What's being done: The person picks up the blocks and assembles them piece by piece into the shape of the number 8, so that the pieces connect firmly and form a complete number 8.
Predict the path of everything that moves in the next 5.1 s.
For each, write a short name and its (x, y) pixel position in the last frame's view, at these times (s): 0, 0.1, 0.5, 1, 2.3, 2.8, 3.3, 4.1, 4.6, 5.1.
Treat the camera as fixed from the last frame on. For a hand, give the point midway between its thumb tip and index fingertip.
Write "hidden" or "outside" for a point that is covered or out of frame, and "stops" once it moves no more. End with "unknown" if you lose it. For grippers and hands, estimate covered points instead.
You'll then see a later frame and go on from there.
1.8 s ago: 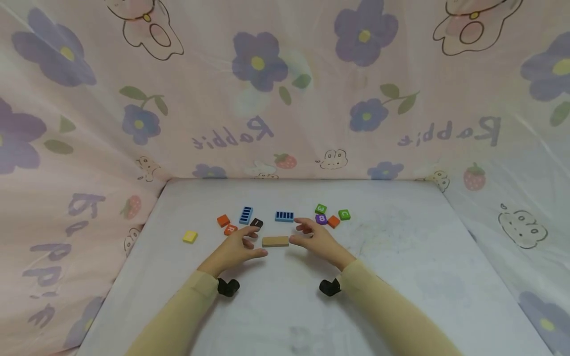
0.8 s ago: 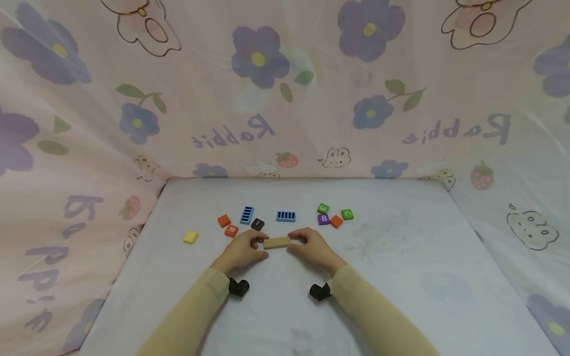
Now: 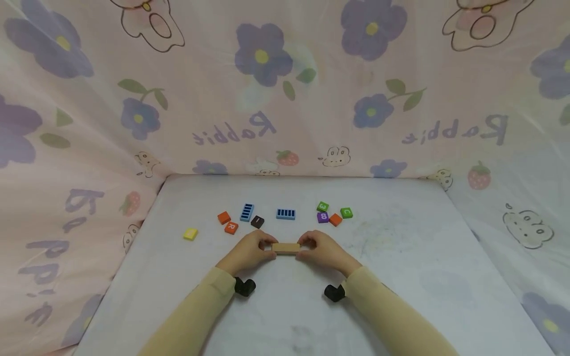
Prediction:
plain orange square tile: (336, 220) (336, 220) (336, 220) (336, 220) (336, 220) (336, 219) (336, 219) (319, 230) (307, 237) (304, 238)
right hand: (299, 252) (299, 252) (300, 253) (300, 252) (342, 222) (340, 223) (341, 222) (322, 234) (311, 240) (309, 241)

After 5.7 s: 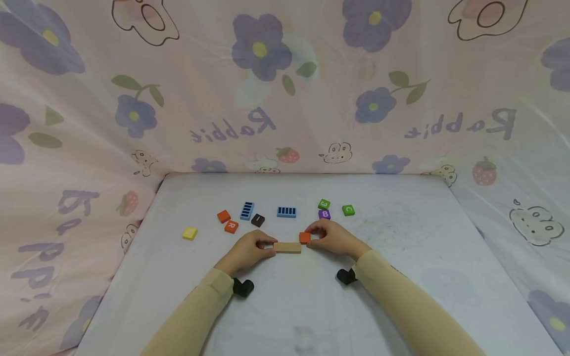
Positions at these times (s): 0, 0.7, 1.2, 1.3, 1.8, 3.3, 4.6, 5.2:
purple tile marked 8: (324, 214) (324, 214) (324, 214) (325, 216) (325, 215) (317, 231) (308, 258) (308, 258)
left hand: (278, 250) (278, 250) (278, 250) (278, 250) (278, 250) (279, 250) (278, 250) (263, 232)
right hand: (309, 240) (312, 234) (325, 220) (327, 218) (329, 217) (323, 235) (312, 261) (313, 261)

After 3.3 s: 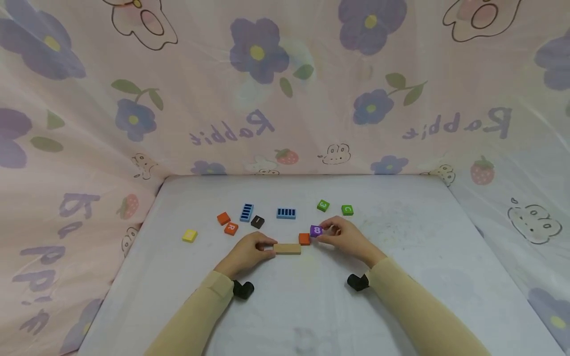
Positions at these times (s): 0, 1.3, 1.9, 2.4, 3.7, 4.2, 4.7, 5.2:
purple tile marked 8: (316, 231) (307, 258) stops
dark brown tile with white line: (257, 222) (257, 222) (257, 222) (258, 223) (261, 227) (268, 238) stops
left hand: (278, 251) (278, 251) (262, 233) (258, 224) (262, 230) (269, 240) stops
right hand: (322, 235) (312, 261) stops

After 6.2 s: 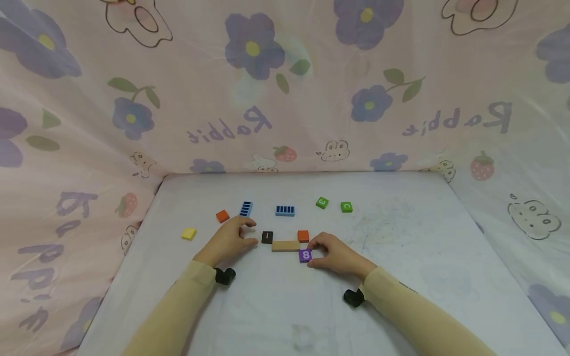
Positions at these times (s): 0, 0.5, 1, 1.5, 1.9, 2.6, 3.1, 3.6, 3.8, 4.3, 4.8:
orange tile marked R: (231, 228) (231, 228) (232, 228) (232, 231) (233, 237) (262, 261) (267, 260) stops
left hand: (258, 235) (233, 231) (234, 232) (232, 233) (234, 239) (265, 263) (268, 262) stops

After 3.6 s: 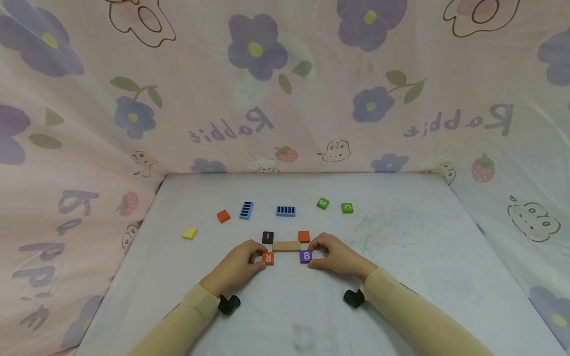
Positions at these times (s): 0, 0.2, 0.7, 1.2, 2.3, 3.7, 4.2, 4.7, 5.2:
green tile marked 3: (322, 204) (322, 204) (322, 204) (322, 204) (322, 204) (322, 204) (321, 204) (318, 206) (304, 220)

